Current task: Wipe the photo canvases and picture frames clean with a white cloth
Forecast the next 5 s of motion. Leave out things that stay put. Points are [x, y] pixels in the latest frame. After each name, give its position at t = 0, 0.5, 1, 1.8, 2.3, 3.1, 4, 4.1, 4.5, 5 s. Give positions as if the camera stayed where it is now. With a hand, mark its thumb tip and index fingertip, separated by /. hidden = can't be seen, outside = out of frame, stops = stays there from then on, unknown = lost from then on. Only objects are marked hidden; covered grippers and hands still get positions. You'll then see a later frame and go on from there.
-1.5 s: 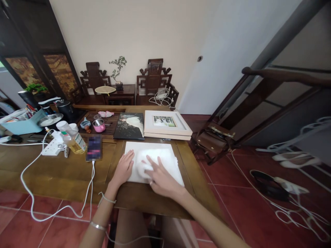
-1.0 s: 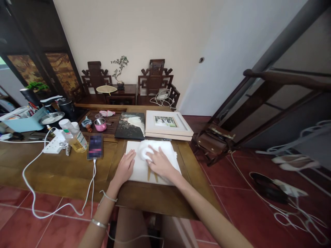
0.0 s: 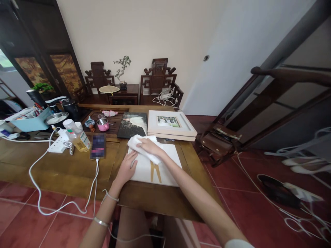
white cloth: [145, 147] [176, 151] [182, 170] [185, 176] [175, 160] [164, 162] [160, 177] [160, 172] [153, 150] [161, 155]
left hand: [137, 160]/[140, 153] [137, 161]/[141, 153] [138, 162]/[141, 153] [138, 162]/[141, 154] [138, 162]/[142, 154] [137, 162]/[141, 153] [136, 161]/[139, 153] [136, 161]/[140, 153] [132, 155]/[134, 147] [137, 158]/[140, 153]
right hand: [138, 145]/[136, 148] [170, 151]/[167, 153] [179, 174]/[174, 170] [185, 187]/[182, 183] [173, 168]/[171, 169] [160, 177]/[155, 176] [156, 195]/[149, 193] [158, 186]/[152, 186] [142, 162]/[138, 157] [156, 162]/[152, 164]

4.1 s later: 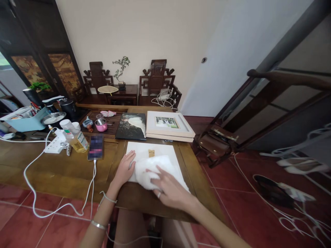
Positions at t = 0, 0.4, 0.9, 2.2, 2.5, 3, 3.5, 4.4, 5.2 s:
white cloth: [158, 173] [151, 151] [159, 156] [174, 155] [175, 159] [178, 162] [167, 177] [163, 181] [159, 168]
left hand: [134, 162]/[138, 154] [130, 156]/[132, 148] [135, 160]/[138, 154] [135, 162]/[138, 155] [135, 162]/[138, 154] stops
right hand: [156, 188]/[150, 187] [140, 164]/[136, 158] [154, 164]/[151, 165] [171, 159]/[167, 160] [170, 161]/[167, 163] [171, 165]/[168, 165] [167, 196]/[160, 194] [167, 202]/[151, 200] [155, 187]/[144, 181]

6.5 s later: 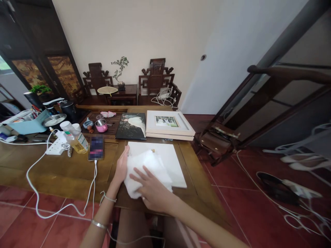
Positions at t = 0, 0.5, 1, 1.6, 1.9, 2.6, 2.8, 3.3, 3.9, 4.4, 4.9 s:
white cloth: [146, 173] [148, 146] [155, 148] [171, 151] [177, 159] [171, 147] [178, 164] [171, 149] [182, 181] [163, 162] [162, 151]
left hand: [127, 154]/[130, 147] [135, 161]/[138, 154] stops
right hand: [143, 196]/[135, 192] [143, 152]/[137, 153] [158, 155]/[147, 153] [176, 164]/[163, 160] [182, 177]/[166, 174] [172, 156]/[160, 152] [181, 181]/[164, 175] [174, 163]/[161, 158] [192, 200]/[172, 196] [158, 177]/[147, 170] [162, 164]/[150, 159]

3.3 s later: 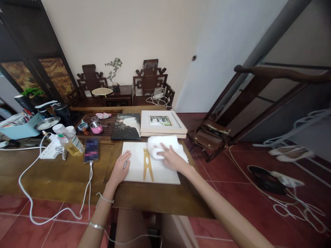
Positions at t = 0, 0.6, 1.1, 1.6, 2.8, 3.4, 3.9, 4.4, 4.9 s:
white cloth: [165, 148] [176, 178] [158, 161] [157, 150] [152, 170] [142, 154] [157, 155] [141, 145] [175, 170]
left hand: [130, 161]/[133, 154] [130, 160]/[133, 153] [130, 161]/[133, 153] [130, 161]/[133, 153] [129, 161]/[133, 152] [125, 156]/[128, 148] [132, 161]/[134, 154] stops
right hand: [168, 161]/[156, 157] [186, 196]/[167, 194] [153, 176]/[143, 170] [156, 163]/[145, 158] [146, 187]/[138, 183] [138, 169]/[132, 165] [155, 166]/[144, 164] [139, 148]/[132, 147] [180, 187]/[164, 183]

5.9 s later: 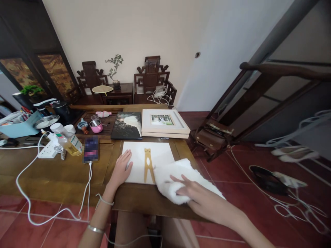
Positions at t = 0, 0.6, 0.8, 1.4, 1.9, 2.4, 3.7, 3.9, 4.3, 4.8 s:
white cloth: [183, 180] [170, 150] [181, 178] [162, 150] [164, 158] [160, 172] [149, 150] [144, 168] [153, 156] [142, 146]
left hand: [132, 163]/[134, 153] [132, 162]/[134, 153] [132, 162]/[134, 153] [132, 162]/[133, 153] [132, 162]/[134, 153] [132, 162]/[134, 153] [129, 159]/[131, 150] [126, 157]/[129, 149] [131, 160]/[133, 153] [131, 161]/[133, 153]
right hand: [194, 200]/[174, 198] [174, 161]/[161, 159] [191, 195]/[172, 193] [162, 163]/[150, 158] [165, 173]/[151, 168] [157, 190]/[145, 185] [141, 162]/[135, 156] [139, 190]/[132, 187] [153, 170]/[143, 167] [143, 148]/[136, 150]

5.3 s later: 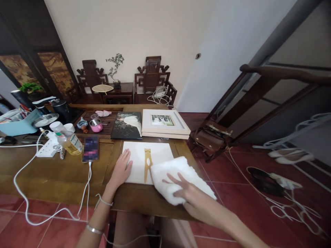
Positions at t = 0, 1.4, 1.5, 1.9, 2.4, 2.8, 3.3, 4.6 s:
white cloth: [178, 180] [168, 147] [171, 152] [182, 179] [162, 155] [163, 165] [159, 172] [153, 150]
right hand: [191, 200]/[172, 201] [169, 156]/[158, 153] [174, 165]/[161, 161] [194, 197]/[175, 196] [160, 172]/[147, 165] [166, 183]/[150, 178] [157, 191]/[144, 186] [143, 161]/[138, 157]

